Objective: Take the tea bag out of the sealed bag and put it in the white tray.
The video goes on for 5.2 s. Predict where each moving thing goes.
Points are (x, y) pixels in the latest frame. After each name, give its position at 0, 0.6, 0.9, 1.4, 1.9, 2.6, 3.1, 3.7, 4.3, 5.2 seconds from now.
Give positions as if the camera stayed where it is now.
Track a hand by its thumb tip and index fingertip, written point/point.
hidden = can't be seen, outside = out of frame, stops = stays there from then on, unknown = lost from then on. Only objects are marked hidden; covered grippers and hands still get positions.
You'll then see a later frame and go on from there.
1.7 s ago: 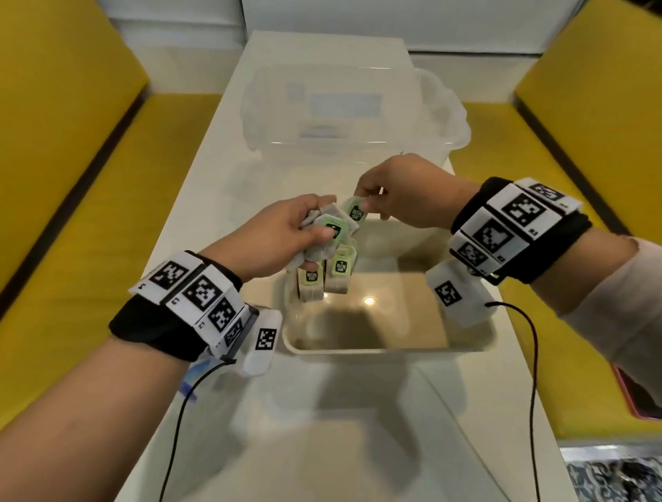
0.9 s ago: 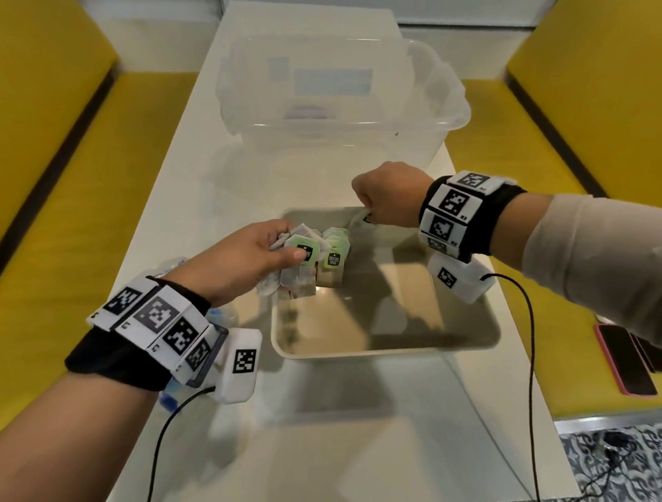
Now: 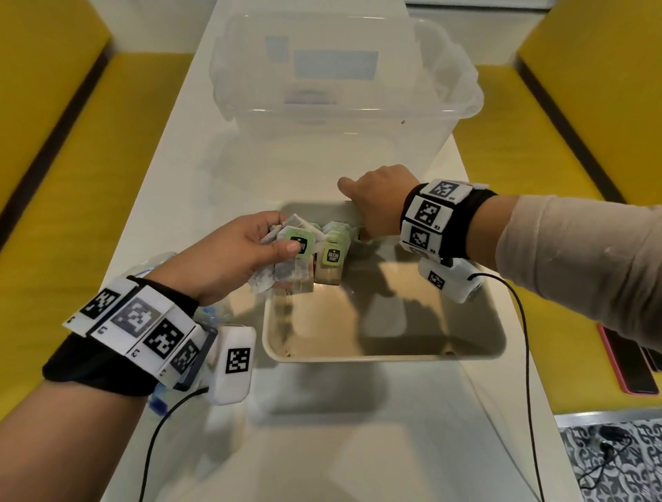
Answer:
bunch of green-tagged tea bags: (288, 257) (289, 253) (287, 250) (291, 247) (286, 237) (278, 251) (279, 251) (284, 254) (280, 241) (278, 249)
green-tagged tea bag: hidden hidden hidden (326, 233) (361, 208) (366, 243) (359, 241) (359, 245) hidden hidden
green-tagged tea bag: hidden hidden hidden hidden hidden hidden hidden hidden (304, 234) (368, 245)
left hand: (301, 248)/(314, 236) (302, 245)/(316, 234) (301, 241)/(311, 232) (318, 209)/(331, 219) (291, 200)/(302, 211) (288, 220)/(299, 233) (289, 223)/(299, 234) (291, 218)/(301, 227) (309, 214)/(318, 211) (287, 233)/(301, 231)
right hand: (364, 228)/(354, 190) (366, 235)/(361, 188) (366, 224)/(368, 216) (315, 245)/(321, 208) (357, 216)/(347, 210) (372, 226)/(370, 226) (371, 222)/(373, 229) (335, 208)/(337, 206) (305, 231)/(300, 223) (375, 232)/(368, 237)

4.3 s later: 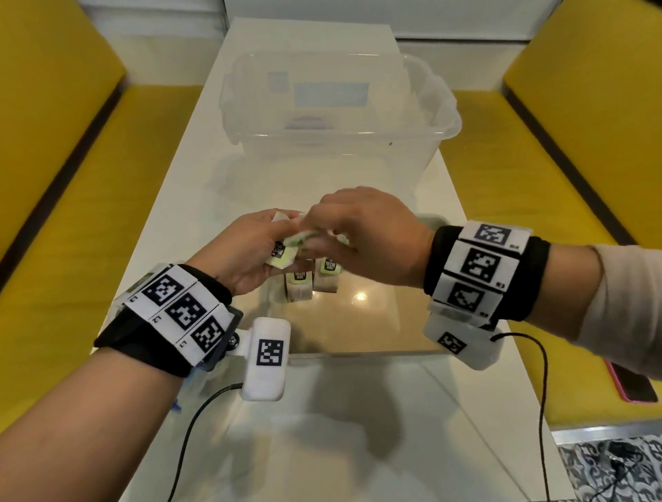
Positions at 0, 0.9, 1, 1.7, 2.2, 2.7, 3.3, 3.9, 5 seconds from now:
bunch of green-tagged tea bags: (281, 248) (279, 256) (279, 257) (279, 258) (279, 259) (279, 252) (294, 246) (308, 209) (302, 219)
green-tagged tea bag: (302, 240) (362, 254) (360, 254) (359, 260) stops
green-tagged tea bag: hidden hidden hidden hidden hidden (312, 241) (330, 213) (342, 224) (333, 179)
left hand: (307, 224)/(315, 222) (288, 241)/(299, 240) (288, 241)/(299, 239) (288, 242)/(299, 240) (289, 243)/(299, 240) (302, 231)/(307, 229) (321, 223)/(320, 223) (340, 202)/(335, 196) (335, 183)/(328, 195)
right hand: (303, 237)/(298, 231) (368, 241)/(362, 246) (365, 242)/(362, 246) (364, 246)/(364, 247) (365, 243)/(361, 245) (300, 252)/(315, 222) (325, 213)/(331, 207) (335, 222)/(342, 219) (327, 201)/(354, 187)

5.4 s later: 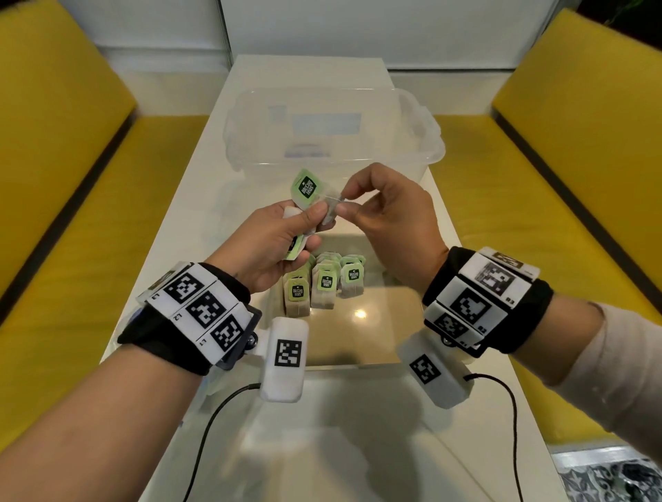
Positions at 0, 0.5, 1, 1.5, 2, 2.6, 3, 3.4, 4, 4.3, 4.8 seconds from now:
bunch of green-tagged tea bags: (296, 238) (296, 235) (298, 234) (303, 234) (306, 233) (307, 233) (274, 275) (274, 282) stops
green-tagged tea bag: (316, 198) (313, 194) (316, 191) (321, 192) (326, 191) (344, 234) (353, 278) (351, 284) (349, 280) stops
left hand: (327, 200)/(328, 208) (323, 198)/(322, 199) (325, 191)/(326, 200) (331, 195)/(331, 201) (333, 195)/(333, 198) (341, 247)/(332, 235) (286, 249)/(292, 239) (284, 256)/(292, 246) (283, 260)/(291, 250) (283, 260)/(291, 251) (284, 253)/(295, 249)
right hand: (333, 203)/(348, 196) (339, 205)/(341, 210) (345, 194)/(347, 190) (346, 198)/(347, 203) (342, 198)/(352, 194) (341, 233)/(340, 223) (355, 270)/(357, 263) (353, 277)/(363, 274) (369, 305)/(364, 314) (362, 305)/(352, 303) (360, 312)/(353, 305)

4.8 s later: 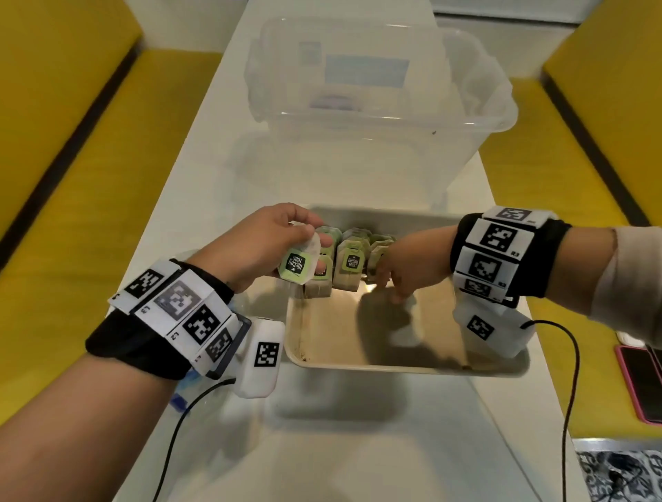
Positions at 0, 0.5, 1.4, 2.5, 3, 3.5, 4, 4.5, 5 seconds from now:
clear zip bag with blue seal: (141, 307) (141, 307) (141, 307) (141, 307) (141, 307) (141, 307) (141, 307) (141, 307) (166, 376)
bunch of green-tagged tea bags: (299, 260) (336, 240) (389, 206) (389, 221) (380, 275) (379, 268) (377, 268) (375, 263) (379, 274)
green-tagged tea bag: (378, 261) (398, 274) (398, 274) (398, 274) hidden hidden hidden hidden hidden
left hand: (313, 227)/(325, 223) (350, 225)/(366, 231) (416, 220)/(404, 207) (388, 222)/(380, 194) (317, 272)/(322, 238) (312, 277)/(314, 246) (311, 277)/(313, 248) (313, 275)/(313, 248) (195, 260)/(191, 251)
right hand: (390, 300)/(379, 289) (346, 239)/(340, 236) (381, 191)/(385, 175) (380, 202)/(389, 199) (386, 275)/(388, 261) (385, 257)/(389, 253) (395, 302)/(379, 305) (386, 290)/(371, 290) (303, 263)/(298, 258)

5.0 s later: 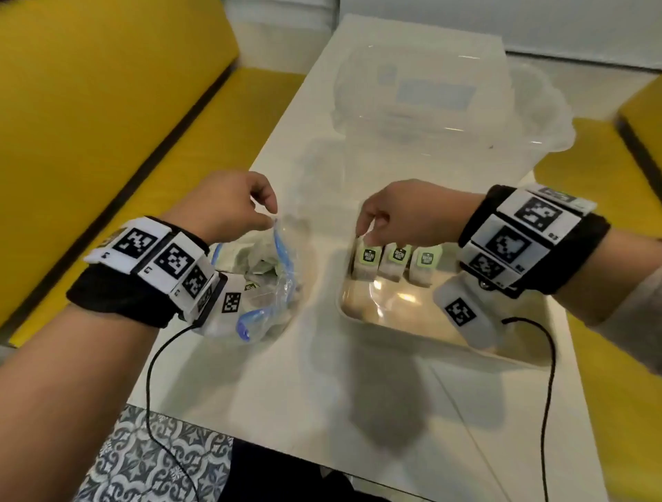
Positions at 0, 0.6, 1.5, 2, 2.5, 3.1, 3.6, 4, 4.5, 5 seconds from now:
clear zip bag with blue seal: (259, 285) (260, 284) (261, 277) (235, 250) stops
bunch of green-tagged tea bags: hidden hidden (255, 272) (262, 256) (259, 242) (310, 233) (362, 242) (375, 235) (395, 249) (373, 248)
green-tagged tea bag: hidden hidden hidden hidden hidden (356, 222) (397, 202) (430, 214) (451, 212) (477, 226)
left hand: (276, 221)/(276, 212) (225, 298)/(224, 266) (227, 285)/(218, 243) (204, 237)/(186, 221) (230, 179)/(282, 216) (310, 198)/(330, 195) (370, 219)/(409, 205) (385, 213)/(418, 203) (402, 233)/(444, 223) (384, 233)/(410, 226)
right hand: (362, 235)/(357, 233) (270, 308)/(276, 310) (269, 283)/(266, 276) (274, 246)/(273, 246) (247, 224)/(246, 209) (365, 207)/(374, 175) (417, 196)/(429, 169) (431, 208)/(425, 190) (461, 202)/(466, 195) (501, 212)/(495, 209)

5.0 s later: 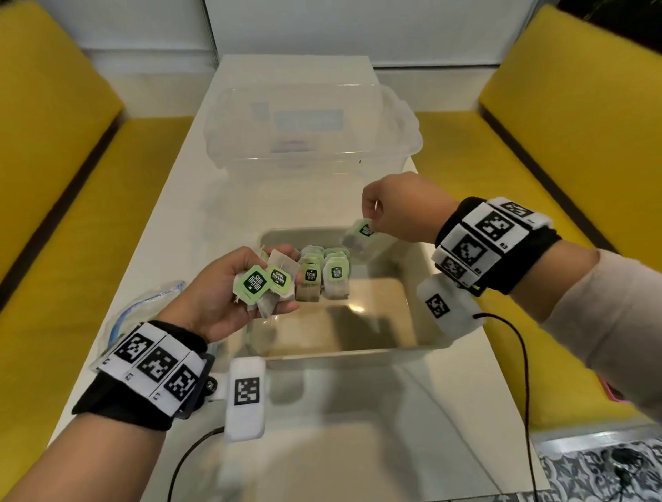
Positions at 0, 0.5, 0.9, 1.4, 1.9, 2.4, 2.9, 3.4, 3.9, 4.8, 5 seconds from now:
bunch of green-tagged tea bags: (266, 283) (259, 293) (257, 294) (256, 294) (257, 291) (267, 262) (273, 269) (257, 277) (257, 281) (257, 280) (260, 268)
green-tagged tea bag: (362, 235) (366, 242) (370, 244) (358, 251) (357, 255) (358, 254) (358, 252) hidden hidden hidden hidden
green-tagged tea bag: hidden hidden hidden hidden hidden (290, 257) (327, 222) (358, 252) (359, 264) (357, 263) (351, 260)
left hand: (268, 267)/(299, 251) (260, 286)/(296, 266) (257, 282)/(294, 267) (259, 286)/(295, 271) (259, 280)/(294, 265) (279, 240)/(300, 245) (282, 248)/(311, 239) (273, 256)/(298, 249) (266, 261)/(294, 250) (266, 259)/(294, 249) (273, 242)/(296, 241)
right hand: (375, 218)/(369, 217) (372, 219)/(370, 223) (367, 231)/(354, 215) (353, 243)/(356, 230) (355, 251)/(358, 231) (286, 274)/(281, 244) (341, 199)/(327, 208) (366, 239)/(364, 234) (362, 247)/(366, 250) (347, 243)/(360, 242) (292, 238)/(298, 237)

